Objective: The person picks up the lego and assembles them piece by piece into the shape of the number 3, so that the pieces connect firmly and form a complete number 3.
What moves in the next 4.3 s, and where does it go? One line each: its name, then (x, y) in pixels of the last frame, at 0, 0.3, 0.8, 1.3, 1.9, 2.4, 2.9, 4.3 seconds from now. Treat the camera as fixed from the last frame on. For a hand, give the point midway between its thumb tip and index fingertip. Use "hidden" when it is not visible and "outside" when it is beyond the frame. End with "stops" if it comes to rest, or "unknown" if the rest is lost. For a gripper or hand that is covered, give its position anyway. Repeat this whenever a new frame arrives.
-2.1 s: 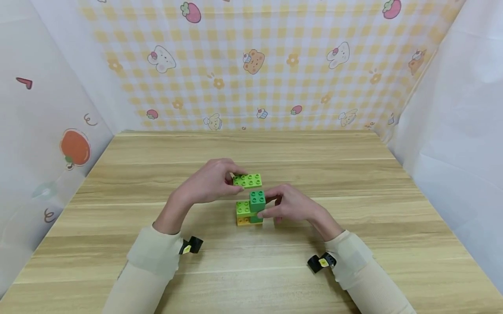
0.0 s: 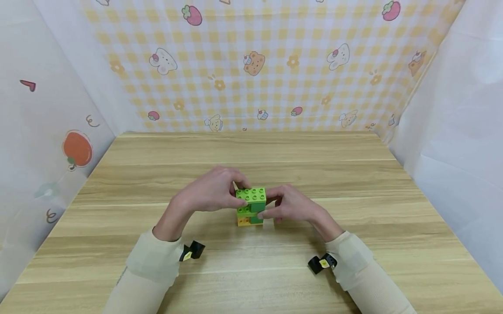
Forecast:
right hand: (253, 214) (253, 215) (252, 201) stops

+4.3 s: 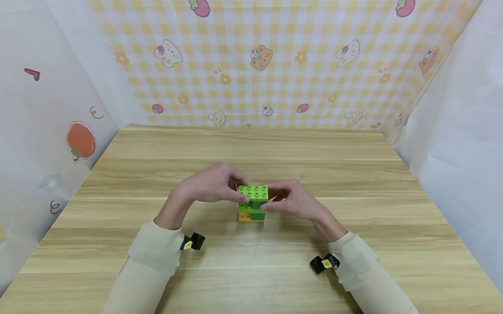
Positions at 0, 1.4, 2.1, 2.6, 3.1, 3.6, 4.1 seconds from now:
lime green flat lego plate: (253, 192) (254, 182) (252, 173) (252, 170) (251, 173) stops
green and yellow lego stack: (253, 209) (254, 204) (254, 199) stops
left hand: (245, 200) (240, 200) (239, 193) (240, 189) (239, 191) stops
right hand: (256, 202) (259, 196) (258, 186) (258, 185) (257, 189) stops

